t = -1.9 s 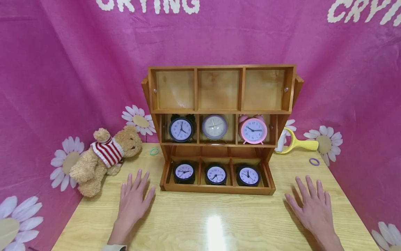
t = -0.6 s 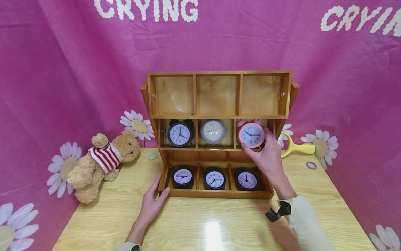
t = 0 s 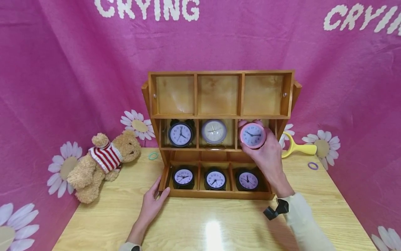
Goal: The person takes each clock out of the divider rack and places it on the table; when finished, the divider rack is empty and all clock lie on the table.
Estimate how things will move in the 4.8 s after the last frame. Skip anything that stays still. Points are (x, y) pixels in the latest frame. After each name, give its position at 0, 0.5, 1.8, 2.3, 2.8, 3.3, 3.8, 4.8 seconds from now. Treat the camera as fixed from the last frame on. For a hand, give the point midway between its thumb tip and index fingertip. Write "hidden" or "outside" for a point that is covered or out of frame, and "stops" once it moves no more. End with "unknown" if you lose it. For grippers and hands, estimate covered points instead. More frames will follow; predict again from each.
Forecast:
pink alarm clock: (253, 135) (253, 134) (278, 151) (302, 162) (305, 165) (315, 179) (327, 189) (325, 189)
right hand: (251, 135) (251, 134) (279, 151) (301, 162) (303, 166) (312, 178) (321, 188) (319, 186)

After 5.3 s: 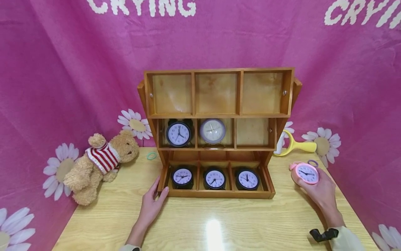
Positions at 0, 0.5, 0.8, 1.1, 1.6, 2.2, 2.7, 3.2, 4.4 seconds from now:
pink alarm clock: (306, 174) (301, 171) (298, 169) stops

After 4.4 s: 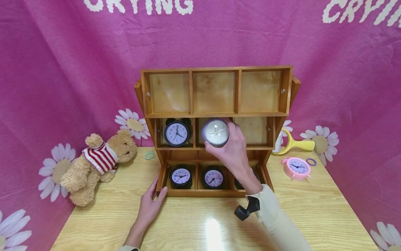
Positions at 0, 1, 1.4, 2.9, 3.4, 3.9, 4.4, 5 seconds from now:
round silver clock: (216, 132) (239, 151) (260, 164) (327, 186) stops
right hand: (216, 132) (239, 150) (260, 161) (324, 183) (322, 181) (324, 179) (315, 170) (262, 162)

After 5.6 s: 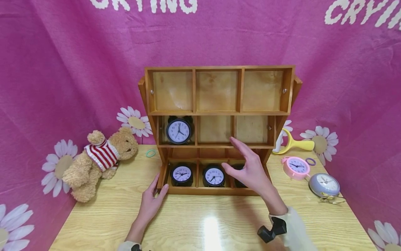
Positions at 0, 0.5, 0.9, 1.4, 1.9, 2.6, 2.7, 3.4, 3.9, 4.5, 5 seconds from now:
large black twin-bell alarm clock: (179, 130) (179, 130) (179, 130) (179, 130) (178, 131) (178, 131) (179, 131) (183, 143) (211, 156) (241, 175) (260, 183)
right hand: (228, 151) (210, 144) (196, 140) (186, 133) (182, 132) (181, 131) (181, 131) (187, 142) (212, 156) (242, 174) (261, 182)

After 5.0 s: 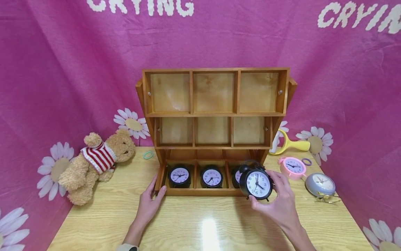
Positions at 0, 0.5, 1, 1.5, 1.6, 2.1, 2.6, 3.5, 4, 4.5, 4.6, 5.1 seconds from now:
large black twin-bell alarm clock: (257, 183) (280, 192) (305, 207) (331, 224) (335, 225) (343, 227) stops
right hand: (258, 182) (281, 189) (304, 204) (329, 218) (333, 219) (340, 222) unknown

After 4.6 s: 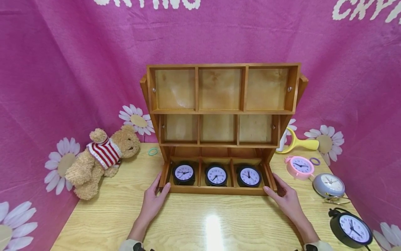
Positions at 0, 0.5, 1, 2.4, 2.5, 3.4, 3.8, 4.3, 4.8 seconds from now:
small black alarm clock: (184, 173) (184, 173) (184, 173) (185, 172) (185, 172) (179, 166) (172, 167) (154, 169) (143, 168)
left hand: (170, 175) (168, 173) (179, 168) (189, 173) (189, 172) (183, 165) (176, 166) (159, 168) (148, 166)

